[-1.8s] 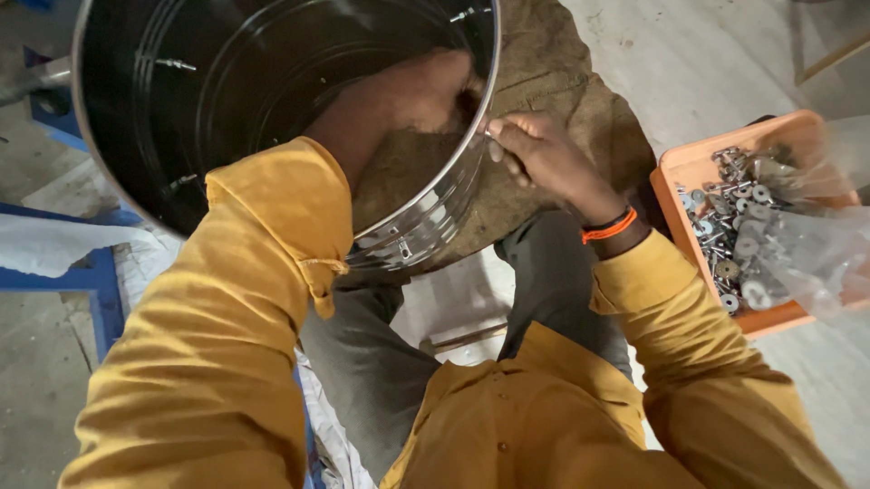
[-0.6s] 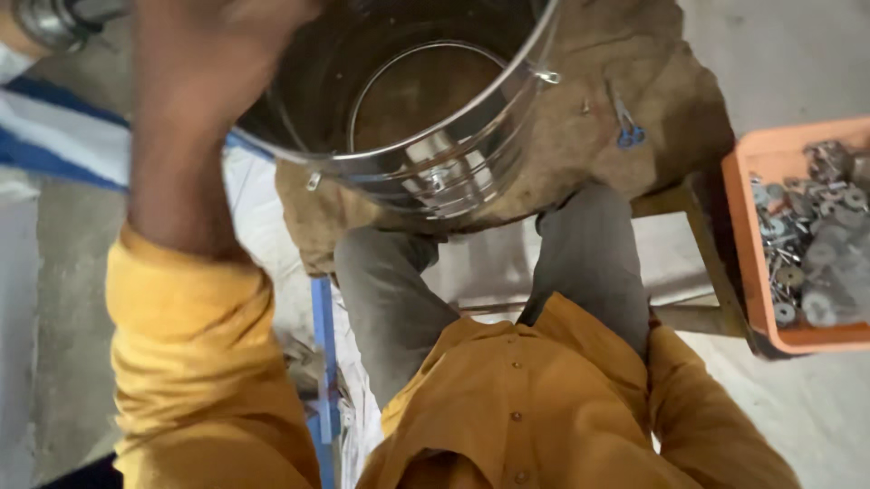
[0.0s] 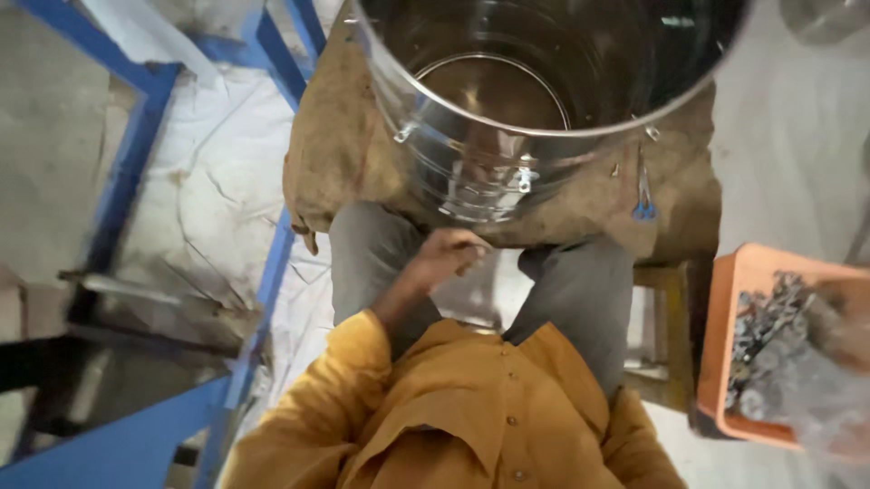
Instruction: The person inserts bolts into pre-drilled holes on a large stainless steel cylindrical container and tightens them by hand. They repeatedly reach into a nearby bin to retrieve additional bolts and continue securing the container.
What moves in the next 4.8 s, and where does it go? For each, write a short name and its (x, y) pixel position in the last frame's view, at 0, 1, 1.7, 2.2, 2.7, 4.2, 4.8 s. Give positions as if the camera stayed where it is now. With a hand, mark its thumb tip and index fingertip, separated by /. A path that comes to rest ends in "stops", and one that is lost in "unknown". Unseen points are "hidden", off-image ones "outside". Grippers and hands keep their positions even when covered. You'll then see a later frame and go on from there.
large stainless steel cylindrical container: (530, 82) (575, 57) (603, 96) (454, 49) (432, 17) (494, 7) (494, 7)
left hand: (477, 252)/(484, 250) (485, 232)/(480, 226) (379, 111)/(346, 107) (542, 27)/(506, 26) (607, 65)/(576, 54) (528, 224)/(548, 199) (497, 284)/(502, 276)
right hand: (631, 324)/(626, 331) (401, 104)/(446, 91) outside (572, 191)/(558, 190) (527, 204)/(523, 185) (730, 299)/(728, 287) (761, 316)/(769, 301)

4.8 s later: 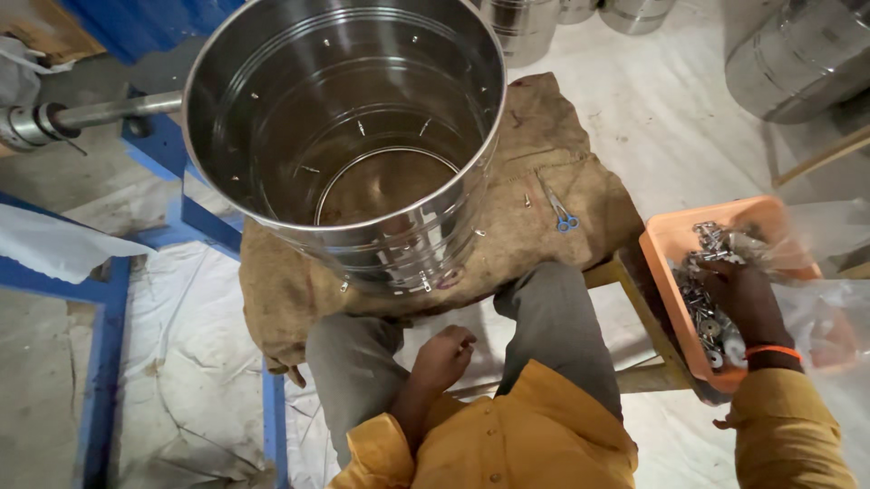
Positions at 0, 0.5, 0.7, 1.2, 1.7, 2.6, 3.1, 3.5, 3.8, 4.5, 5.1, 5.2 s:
round flat washer: hidden hidden hidden hidden (720, 252) (562, 314) (479, 345) (479, 344) (475, 340) (476, 340) (473, 333) (476, 327)
right hand: (702, 277)/(702, 261) (762, 267)/(756, 256) (761, 274)/(753, 269) (691, 267)/(700, 261) (720, 260)/(721, 264) (484, 355)/(474, 342) (481, 340)/(485, 343) (483, 343)/(486, 346) (482, 341)/(485, 333) (487, 339)/(484, 332) (489, 333)/(487, 319) (490, 329)/(484, 315)

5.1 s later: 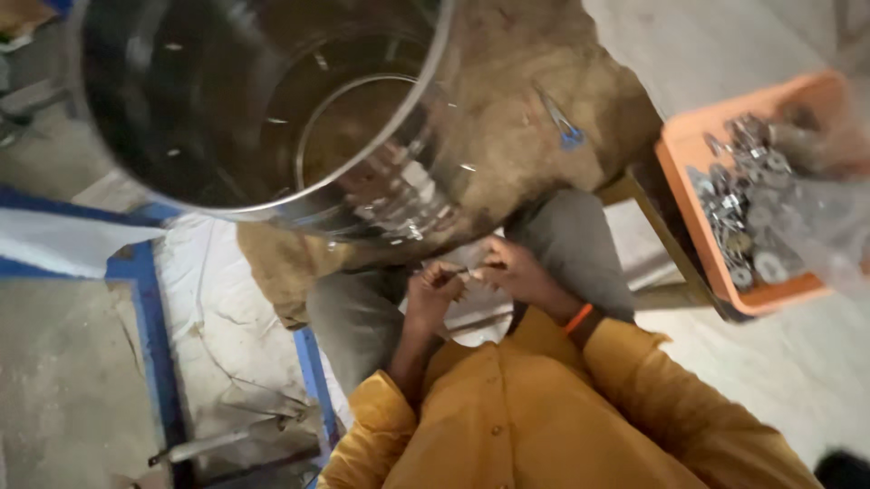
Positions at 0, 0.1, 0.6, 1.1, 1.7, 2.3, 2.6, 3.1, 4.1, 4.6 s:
large stainless steel cylindrical container: (269, 106) (269, 106) (269, 106) (269, 106) (269, 106) (269, 106) (269, 106) (269, 106) (289, 117) (268, 101)
steel eye bolt: (465, 272) (466, 266) hidden hidden hidden (482, 249) (482, 256) (486, 252) (490, 211) (462, 114)
round flat washer: (462, 273) (463, 267) hidden hidden hidden (484, 249) (483, 256) (487, 252) (491, 211) (470, 115)
left hand: (460, 276)/(462, 273) (459, 273)/(460, 269) (596, 216)/(597, 206) (716, 180)/(738, 183) (722, 237)/(710, 238) (742, 193)/(743, 196) (747, 225)/(756, 215) (743, 226)/(755, 226) (438, 49)/(436, 25) (401, 98)/(409, 81)
right hand: (477, 271)/(474, 257) (476, 268)/(469, 253) (578, 221)/(566, 210) (521, 259)/(509, 245) (531, 265)/(517, 244) (522, 265)/(507, 237) (520, 264)/(507, 235) (510, 253)/(499, 222) (506, 211)/(503, 205) (477, 120)/(478, 108)

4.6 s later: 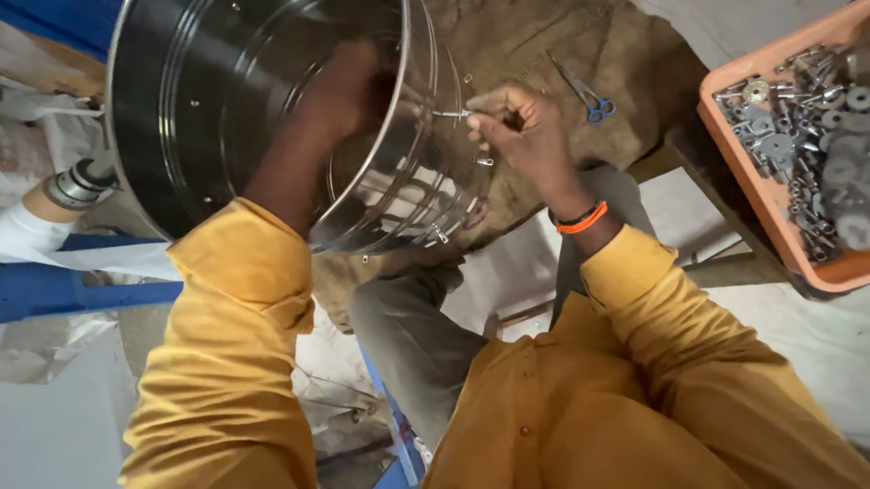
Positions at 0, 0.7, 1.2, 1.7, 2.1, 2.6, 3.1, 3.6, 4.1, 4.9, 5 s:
large stainless steel cylindrical container: (285, 122) (305, 114) (314, 109) (298, 110) (291, 123) stops
left hand: (398, 105)/(404, 88) (444, 103)/(446, 96) (456, 91)/(456, 85) (454, 92)/(459, 92) (453, 90)/(460, 86) (456, 84)/(464, 82) (458, 92)/(466, 78) (445, 111)/(451, 99) (453, 107)/(459, 98) (445, 105)/(456, 87) (447, 104)/(457, 86)
right hand: (471, 118)/(471, 106) (480, 116)/(477, 109) (478, 116)/(473, 111) (468, 115)/(477, 140) (464, 120)/(479, 148) (463, 135)/(484, 134) (463, 124)/(480, 145) (457, 130)/(475, 145) (458, 132)/(466, 137) (469, 114)/(480, 142) (469, 113)/(479, 141)

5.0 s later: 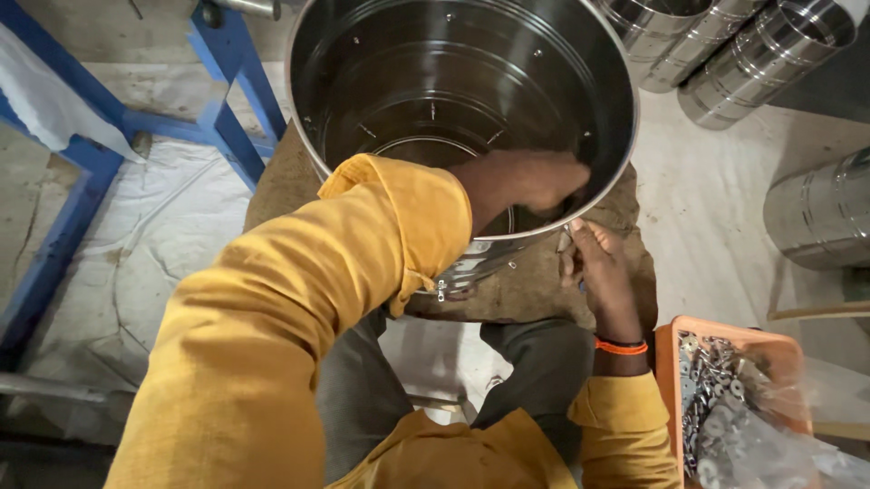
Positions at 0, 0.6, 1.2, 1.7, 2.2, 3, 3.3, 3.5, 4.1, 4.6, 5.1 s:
left hand: (565, 203)/(576, 195) (558, 203)/(570, 196) (562, 197)/(572, 198) (559, 206)/(571, 195) (562, 200)/(575, 186) (556, 198)/(568, 184) (552, 201)/(565, 186) (544, 203)/(559, 190) (551, 215)/(569, 202) (552, 218)/(577, 203) (565, 210)/(583, 197)
right hand: (575, 220)/(562, 244) (562, 232)/(578, 232) (566, 225)/(571, 238) (568, 221)/(567, 240) (571, 226)/(569, 231) (571, 224)/(578, 229) (580, 225)/(591, 233) (585, 217)/(576, 235) (581, 238)/(596, 230) (586, 240)/(596, 241) (598, 218)/(579, 236)

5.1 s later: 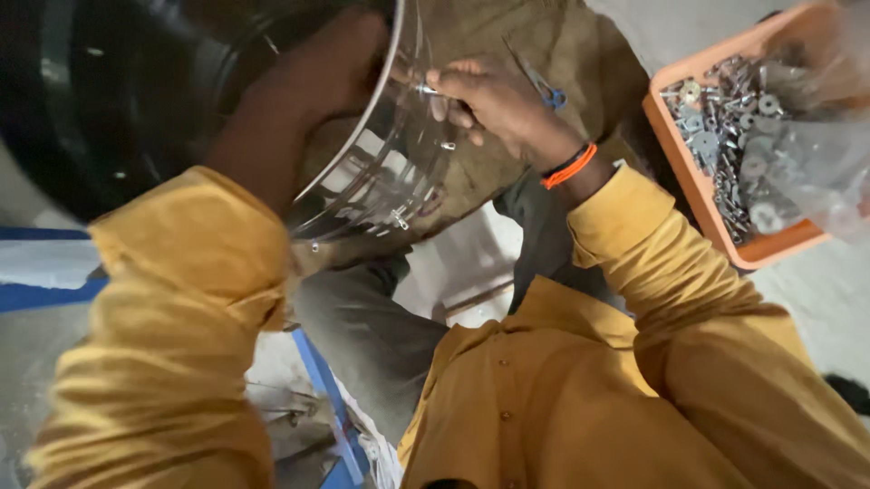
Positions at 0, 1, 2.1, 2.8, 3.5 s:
large stainless steel cylindrical container: (217, 109) (289, 126) (306, 126) stops
steel eye bolt: (426, 88) hidden (373, 176) stops
left hand: (400, 92)/(408, 62) (332, 164)/(285, 177) (390, 288)/(387, 268) (423, 295)/(425, 280) (427, 299)/(431, 288)
right hand: (431, 73)/(433, 104) (509, 260)/(515, 256) (693, 143)/(700, 137) (703, 145)/(704, 142) (669, 129)/(679, 123)

